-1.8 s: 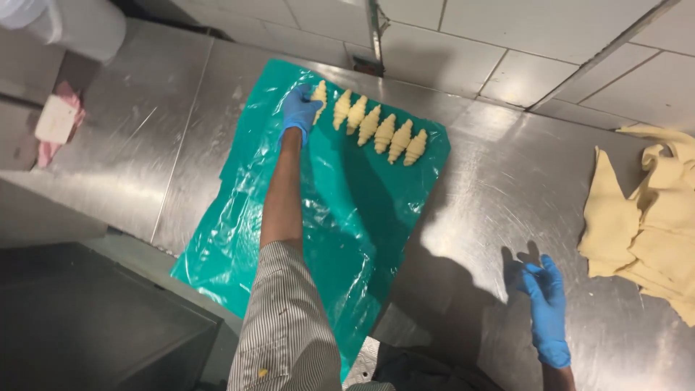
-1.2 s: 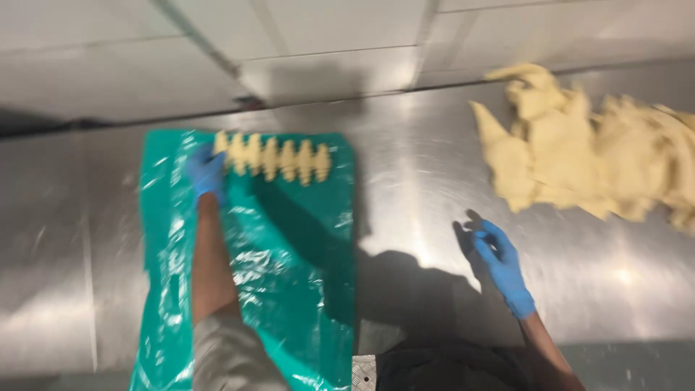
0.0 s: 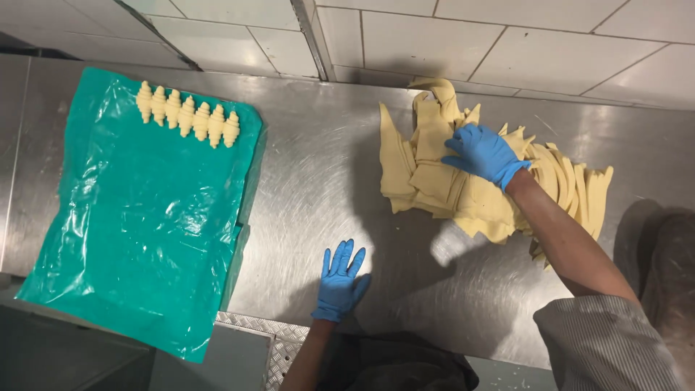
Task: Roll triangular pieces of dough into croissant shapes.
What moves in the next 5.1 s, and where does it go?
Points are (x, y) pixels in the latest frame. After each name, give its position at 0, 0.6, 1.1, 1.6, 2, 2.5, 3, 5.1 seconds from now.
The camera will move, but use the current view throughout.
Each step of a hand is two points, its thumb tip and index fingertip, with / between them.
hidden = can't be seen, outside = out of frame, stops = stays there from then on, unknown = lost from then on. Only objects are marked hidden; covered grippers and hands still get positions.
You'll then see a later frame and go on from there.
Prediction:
croissant dough piece: (599, 201) (599, 201) (599, 201) (616, 207) (564, 287) (406, 269) (402, 274) (407, 270)
left hand: (369, 277)/(362, 250) (372, 275)/(365, 248) (377, 274)/(372, 247) (419, 278)/(417, 260) (506, 302)/(533, 277) (421, 310)/(419, 300) (398, 313)/(399, 286) (369, 282)/(374, 267)
right hand: (447, 160)/(451, 143) (468, 156)/(474, 139) (583, 258)/(597, 245) (652, 234)/(648, 230) (651, 316)/(645, 299) (425, 312)/(435, 288) (414, 303)/(412, 286) unknown

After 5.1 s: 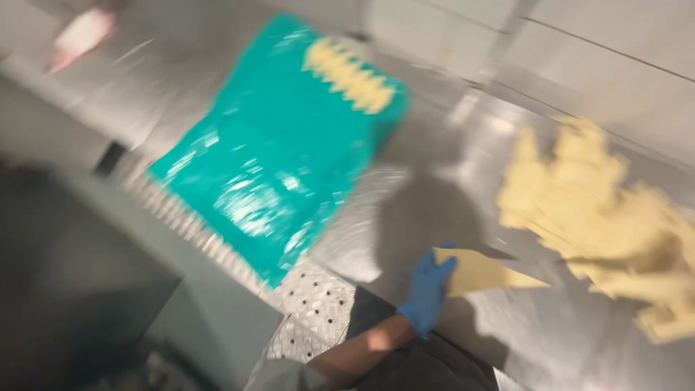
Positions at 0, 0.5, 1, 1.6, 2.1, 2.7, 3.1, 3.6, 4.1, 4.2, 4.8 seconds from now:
croissant dough piece: (478, 273) (473, 261) (439, 262) (433, 247) (440, 232) (440, 218) (441, 219) (447, 242) stops
left hand: (452, 260)/(457, 251) (460, 266)/(461, 254) (436, 282)/(426, 266) (441, 317)/(435, 274) (443, 316)/(437, 273) (442, 312)/(437, 270) (441, 300)/(433, 259) (439, 311)/(425, 266) (425, 320)/(418, 278) (424, 325)/(418, 284) (433, 329)/(431, 282)

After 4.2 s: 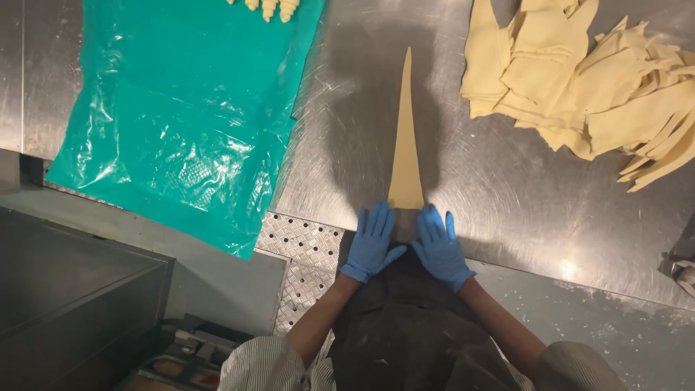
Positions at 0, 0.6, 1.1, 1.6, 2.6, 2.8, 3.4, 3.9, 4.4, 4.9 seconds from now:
croissant dough piece: (406, 155) (408, 155) (408, 150) (407, 154) (401, 147) (401, 147) (401, 132) (426, 162) (436, 181) (437, 183)
left hand: (406, 248)/(390, 210) (416, 249)/(404, 204) (413, 239)/(402, 195) (405, 214)/(404, 185) (394, 181)/(396, 165) (395, 180)/(397, 161) (405, 161)/(414, 130) (412, 159)/(423, 146) (428, 192)/(438, 170) (427, 188)/(436, 166)
right hand: (413, 242)/(420, 213) (400, 233)/(410, 201) (411, 230)/(414, 197) (413, 206)/(414, 188) (407, 183)/(410, 166) (407, 178)/(410, 160) (407, 165)/(415, 136) (435, 168)/(430, 124) (451, 195)/(442, 144) (449, 193)/(445, 142)

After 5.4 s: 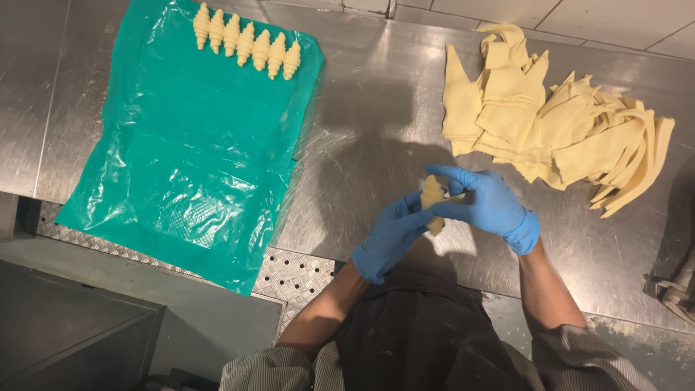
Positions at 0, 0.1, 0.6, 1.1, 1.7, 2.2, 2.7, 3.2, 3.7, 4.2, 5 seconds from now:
croissant dough piece: (433, 201) (432, 203) (435, 201) (432, 204) (435, 204) (430, 199) (433, 193) (415, 181) (207, 68) (199, 42) (210, 19)
left hand: (425, 211)/(434, 194) (424, 210)/(435, 195) (426, 209)/(436, 192) (429, 212)/(440, 194) (430, 210)/(440, 188) (426, 204)/(435, 182) (421, 198)/(433, 181) (397, 184)/(416, 167) (217, 77)/(209, 65) (204, 45)/(196, 36) (405, 211)/(409, 182)
right hand: (439, 210)/(434, 165) (444, 210)/(439, 166) (449, 208)/(443, 172) (445, 208)/(441, 168) (454, 202)/(449, 165) (452, 200)/(451, 165) (452, 191)/(451, 159) (429, 173)/(430, 142) (405, 158)/(409, 135) (424, 164)/(431, 147) (613, 187)/(645, 182)

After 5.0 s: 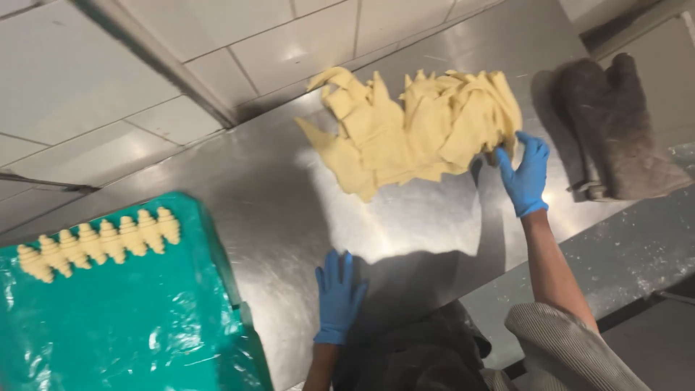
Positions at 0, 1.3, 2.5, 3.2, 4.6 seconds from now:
flat dough triangle: (469, 133) (469, 133) (414, 258) (397, 286) (375, 266)
left hand: (359, 279)/(344, 253) (437, 259)/(433, 261) (419, 283)/(416, 267) (414, 314)/(405, 290) (429, 321)/(404, 291)
right hand: (497, 150)/(515, 133) (572, 68)/(571, 67) (443, 304)/(434, 283) (381, 268)/(367, 259) (346, 229)/(338, 233)

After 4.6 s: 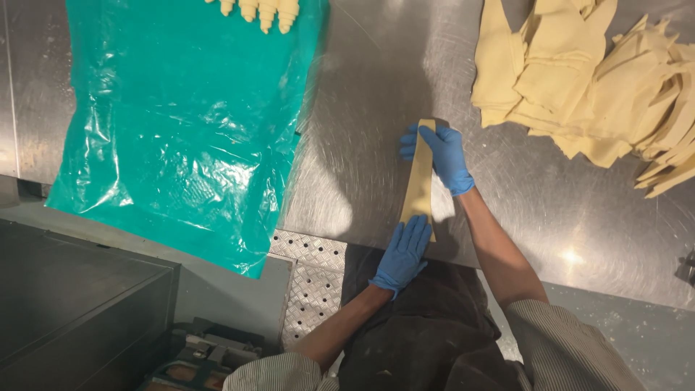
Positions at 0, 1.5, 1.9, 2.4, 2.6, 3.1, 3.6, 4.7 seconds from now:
flat dough triangle: (419, 185) (415, 176) (420, 178) (419, 180) (419, 180) (417, 176) (419, 172) (418, 169)
left hand: (427, 264)/(427, 224) (418, 254)/(382, 211) (424, 272)/(398, 221) (420, 280)/(408, 240) (421, 282)/(412, 242) (425, 272)/(414, 230) (425, 271)/(414, 227) (414, 221)/(415, 206)
right hand: (422, 129)/(411, 129) (457, 161)/(457, 133) (423, 254)/(437, 225) (423, 270)/(434, 245) (416, 272)/(424, 248) (411, 259)/(421, 230) (413, 258)/(421, 230) (423, 218)/(424, 208)

